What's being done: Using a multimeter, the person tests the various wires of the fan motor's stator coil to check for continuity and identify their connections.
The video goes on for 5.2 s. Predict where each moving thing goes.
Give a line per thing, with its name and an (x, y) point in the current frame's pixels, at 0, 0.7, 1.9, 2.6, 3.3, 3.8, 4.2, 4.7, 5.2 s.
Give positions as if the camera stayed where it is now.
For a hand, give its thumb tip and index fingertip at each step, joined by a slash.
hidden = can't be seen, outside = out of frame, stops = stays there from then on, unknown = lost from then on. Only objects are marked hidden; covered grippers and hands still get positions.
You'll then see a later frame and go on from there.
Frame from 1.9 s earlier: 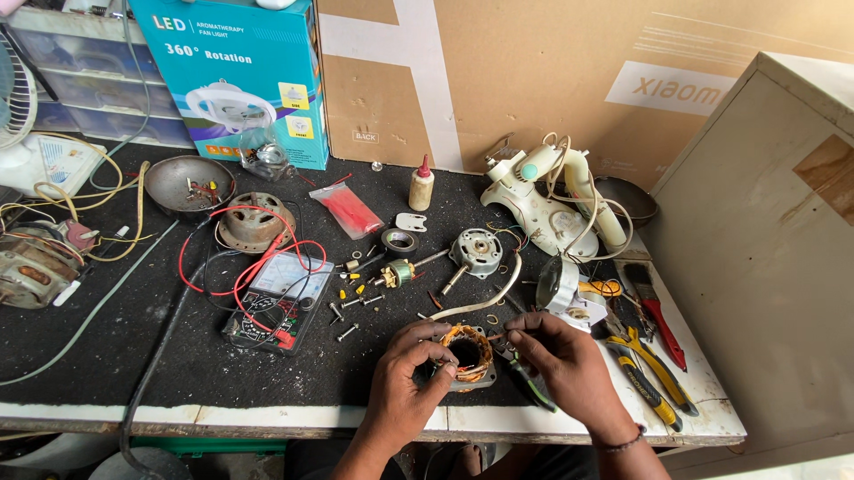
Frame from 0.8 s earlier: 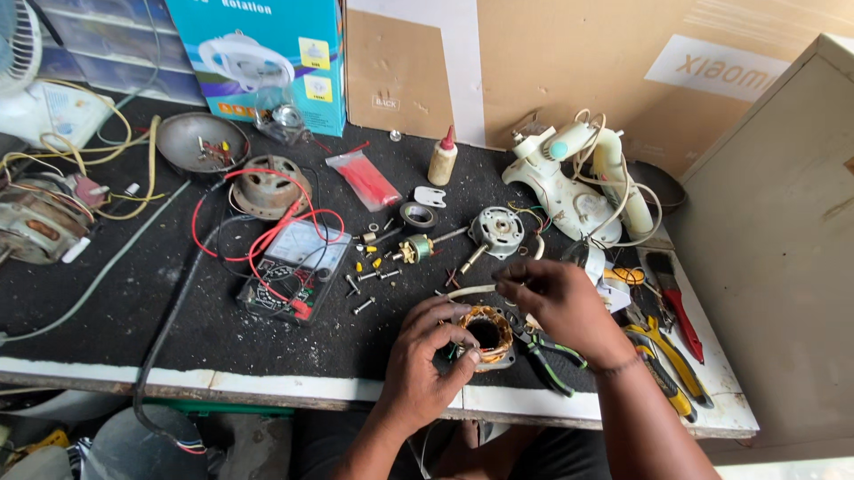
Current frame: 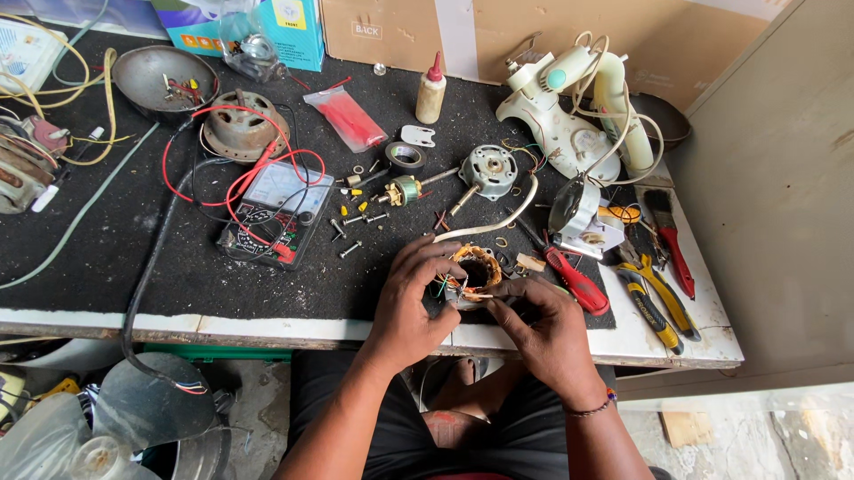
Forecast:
left hand: (448, 303)/(460, 278) (455, 299)/(459, 286) (457, 298)/(461, 285) (457, 298)/(461, 284) (462, 303)/(465, 285) (463, 300)/(464, 284) (465, 302)/(466, 285) (462, 298)/(463, 285) (461, 297)/(457, 250)
right hand: (489, 305)/(490, 295) (534, 298)/(533, 294) (494, 296)/(489, 285) (496, 296)/(503, 285) (498, 292)/(496, 284) (494, 297)/(494, 286) (502, 296)/(501, 288) (518, 242)/(522, 238) (446, 214)/(447, 212)

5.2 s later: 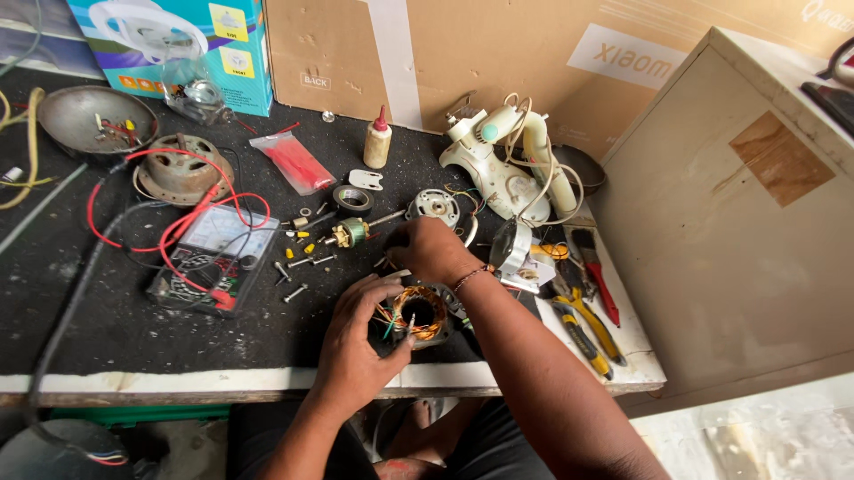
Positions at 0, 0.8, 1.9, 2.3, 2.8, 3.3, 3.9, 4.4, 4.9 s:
green and black cutting pliers: (462, 320) (462, 320) (462, 320) (462, 320) (462, 320) (462, 320) (462, 320) (462, 320) (481, 326)
left hand: (406, 336)/(400, 290) (398, 343)/(386, 272) (400, 336)/(396, 324) (399, 330)/(398, 323) (394, 326)/(406, 319) (398, 344)/(409, 321) (414, 348)/(414, 317) (401, 333)/(407, 313) (409, 329)/(414, 316)
right hand: (391, 254)/(393, 252) (405, 237)/(403, 225) (410, 341)/(417, 333) (397, 359)/(405, 333) (418, 333)/(419, 332) (425, 355)/(442, 310) (440, 329)/(439, 291) (478, 326)/(488, 295) (471, 343)/(477, 312)

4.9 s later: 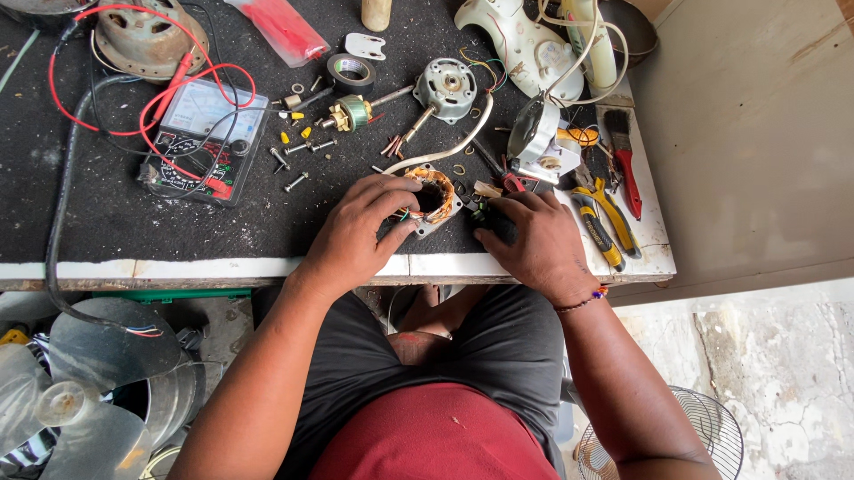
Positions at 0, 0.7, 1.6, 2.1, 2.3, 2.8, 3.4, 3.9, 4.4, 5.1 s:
green and black cutting pliers: (494, 219) (528, 214) (470, 214) (465, 258) (460, 255) (446, 256) (446, 258) (431, 265) (432, 253) (438, 241)
right hand: (482, 234)/(489, 203) (492, 213)/(504, 189) (433, 212)/(448, 183) (462, 247)/(463, 208) (465, 243)/(460, 205) (460, 237)/(456, 195) (464, 232)/(460, 192) (460, 233)/(452, 192) (458, 230)/(446, 195) (463, 225)/(451, 196)

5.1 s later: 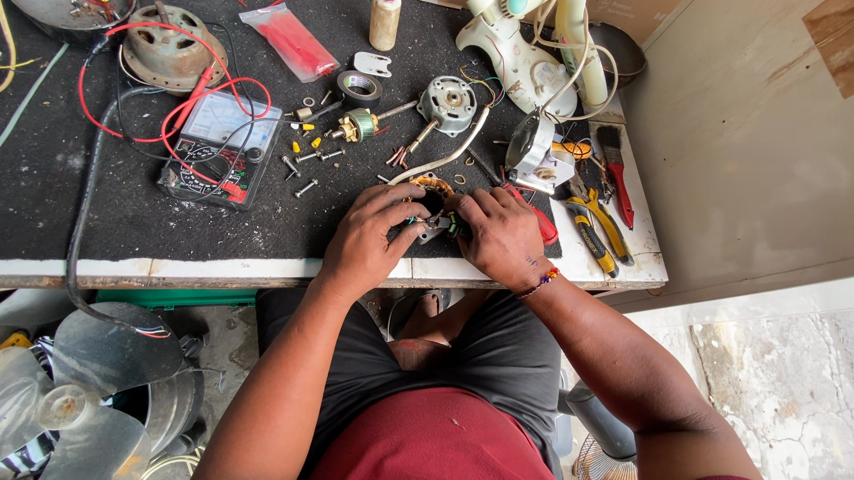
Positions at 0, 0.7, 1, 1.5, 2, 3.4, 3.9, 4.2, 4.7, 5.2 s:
green and black cutting pliers: (448, 224) (451, 225) (452, 226) (444, 226) (446, 226) (490, 214) (489, 220) (504, 243) stops
right hand: (464, 230)/(454, 202) (459, 237)/(456, 207) (453, 240)/(453, 206) (455, 231)/(447, 201) (457, 232)/(450, 204) (484, 234)/(491, 191) (484, 239)/(494, 202) (476, 225)/(480, 196) (446, 205)/(441, 197) (447, 235)/(441, 196)

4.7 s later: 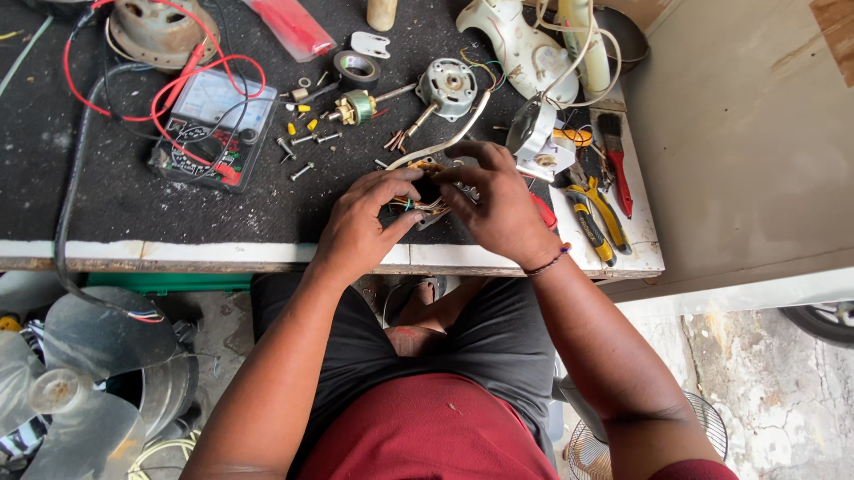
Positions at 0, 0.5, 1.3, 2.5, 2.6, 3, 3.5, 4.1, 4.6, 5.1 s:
left hand: (421, 211)/(422, 193) (423, 207)/(418, 193) (418, 200)/(413, 187) (417, 197)/(409, 186) (417, 197)/(409, 186) (416, 198)/(410, 188) (416, 197)/(411, 188) (421, 196)/(418, 185) (418, 198)/(421, 186) (386, 196)/(396, 183)
right hand: (444, 190)/(439, 182) (445, 221)/(439, 180) (432, 223)/(439, 215) (432, 219)/(432, 217) (433, 221)/(432, 220) (486, 191)/(492, 182) (464, 218)/(466, 198) (452, 199)/(456, 176) (445, 197)/(449, 186) (465, 203)/(472, 188)

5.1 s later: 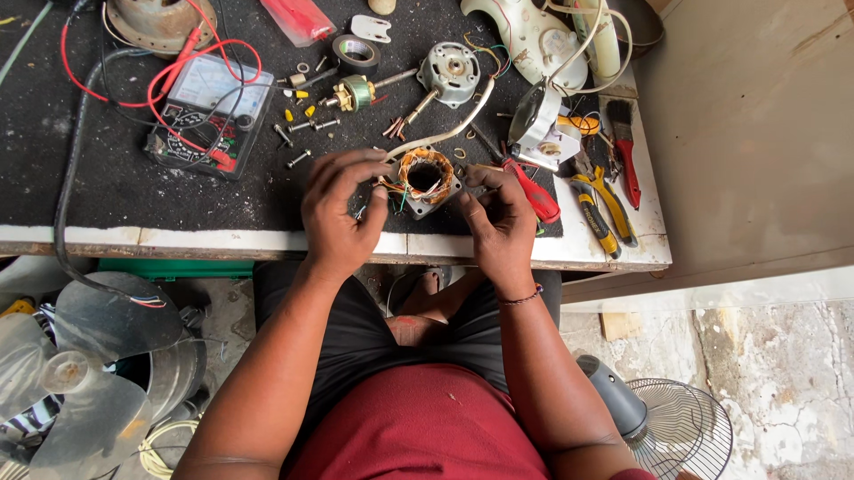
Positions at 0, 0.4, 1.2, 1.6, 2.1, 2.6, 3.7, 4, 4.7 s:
left hand: (380, 184)/(390, 171) (409, 212)/(407, 175) (408, 196)/(419, 172) (424, 197)/(424, 189) (420, 181)/(423, 174) (418, 176)/(420, 168) (419, 184)/(419, 178) stops
right hand: (463, 192)/(470, 177) (462, 204)/(472, 189) (451, 207)/(460, 184) (450, 209)/(460, 186) (452, 208)/(462, 188) (450, 206)/(461, 183) (450, 172)/(451, 171) (442, 181)/(453, 160) (439, 191)/(449, 177)

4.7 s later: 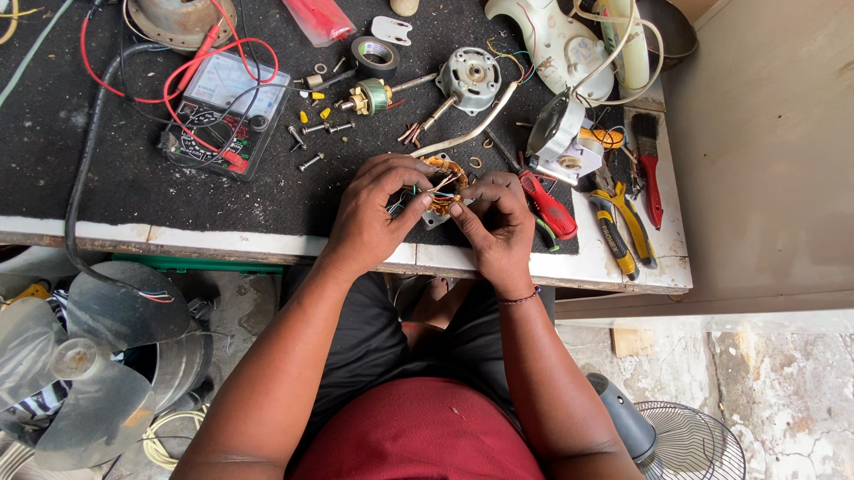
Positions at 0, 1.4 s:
right hand: (452, 204)/(463, 190) (466, 193)/(467, 187)

